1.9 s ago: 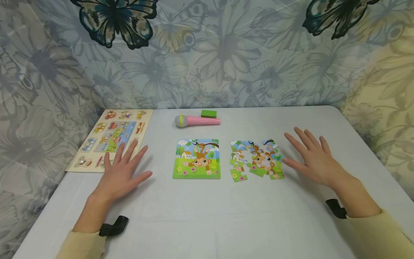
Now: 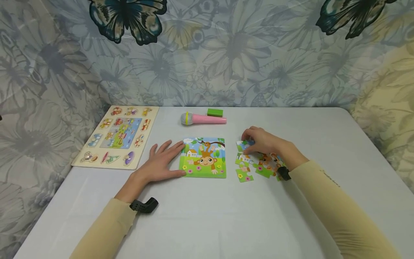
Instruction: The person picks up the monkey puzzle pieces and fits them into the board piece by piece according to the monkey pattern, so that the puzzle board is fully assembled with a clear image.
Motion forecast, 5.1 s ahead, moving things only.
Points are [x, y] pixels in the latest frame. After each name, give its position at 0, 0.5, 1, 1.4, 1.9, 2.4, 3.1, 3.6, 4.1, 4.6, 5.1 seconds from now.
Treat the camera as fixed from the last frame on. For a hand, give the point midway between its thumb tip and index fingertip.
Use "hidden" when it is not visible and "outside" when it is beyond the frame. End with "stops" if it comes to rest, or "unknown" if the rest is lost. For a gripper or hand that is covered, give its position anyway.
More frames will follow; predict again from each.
puzzle piece with white cloud and sky: [244, 145] [240, 144] [238, 143] [220, 143] [202, 145] [192, 146] stops
right hand: [248, 147] [245, 144] [243, 139] [224, 140] [208, 143] [201, 144] [201, 149] [198, 147] [199, 146] [217, 139] [241, 137]

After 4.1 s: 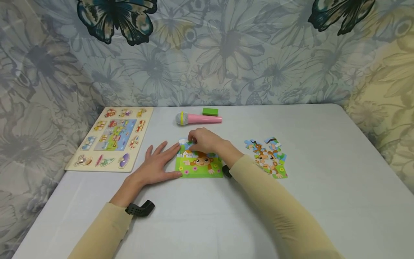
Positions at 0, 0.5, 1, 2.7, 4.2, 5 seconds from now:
puzzle piece with branch and monkey tail: [251, 145] hidden hidden [252, 144] [242, 145] [207, 142]
right hand: [194, 146] [212, 138] [237, 136] [261, 147] [252, 142] [213, 140]

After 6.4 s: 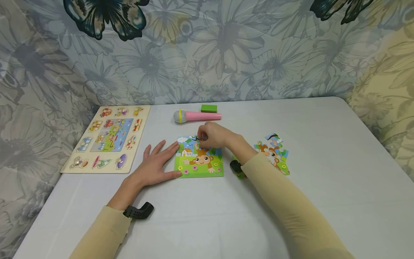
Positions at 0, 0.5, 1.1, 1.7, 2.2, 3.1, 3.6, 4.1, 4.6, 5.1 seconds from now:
right hand: [205, 143] [203, 145] [203, 145] [203, 145] [201, 147] [197, 147] [202, 146] [208, 146] [208, 146] [227, 137]

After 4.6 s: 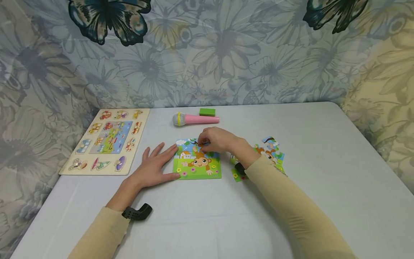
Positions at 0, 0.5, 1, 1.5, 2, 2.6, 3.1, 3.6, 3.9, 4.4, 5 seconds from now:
puzzle piece with dark branch and sky: [270, 142] [270, 142] [270, 142] [270, 142] [270, 142] [270, 142] [275, 140] [276, 137] [270, 137] [250, 137] [220, 134]
right hand: [206, 148] [225, 140] [256, 137] [273, 135] [278, 137] [277, 143] [282, 140] [283, 136] [278, 136] [257, 135] [227, 132]

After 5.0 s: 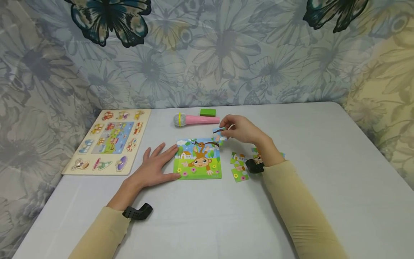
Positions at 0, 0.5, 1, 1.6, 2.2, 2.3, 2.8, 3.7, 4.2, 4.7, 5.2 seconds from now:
puzzle piece with dark branch and sky: [220, 134] [211, 140] [210, 143] stops
right hand: [227, 132] [217, 138] [217, 141] [215, 142] [213, 143] [213, 144] [215, 142] [237, 131] [252, 138] [248, 154] [246, 159]

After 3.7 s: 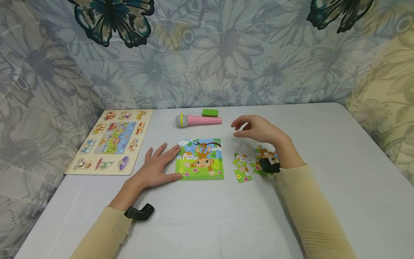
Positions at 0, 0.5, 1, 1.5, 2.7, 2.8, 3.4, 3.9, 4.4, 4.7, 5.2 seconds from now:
puzzle piece with house and fence: [241, 158] [241, 158] [241, 158] [241, 159] [242, 156] [242, 155] [237, 149] [219, 149] [201, 152] [193, 153] [187, 155]
right hand: [239, 131] [254, 139] [250, 155] [248, 159] [251, 154] [251, 153] [246, 146] [228, 145] [208, 148] [201, 149] [195, 152]

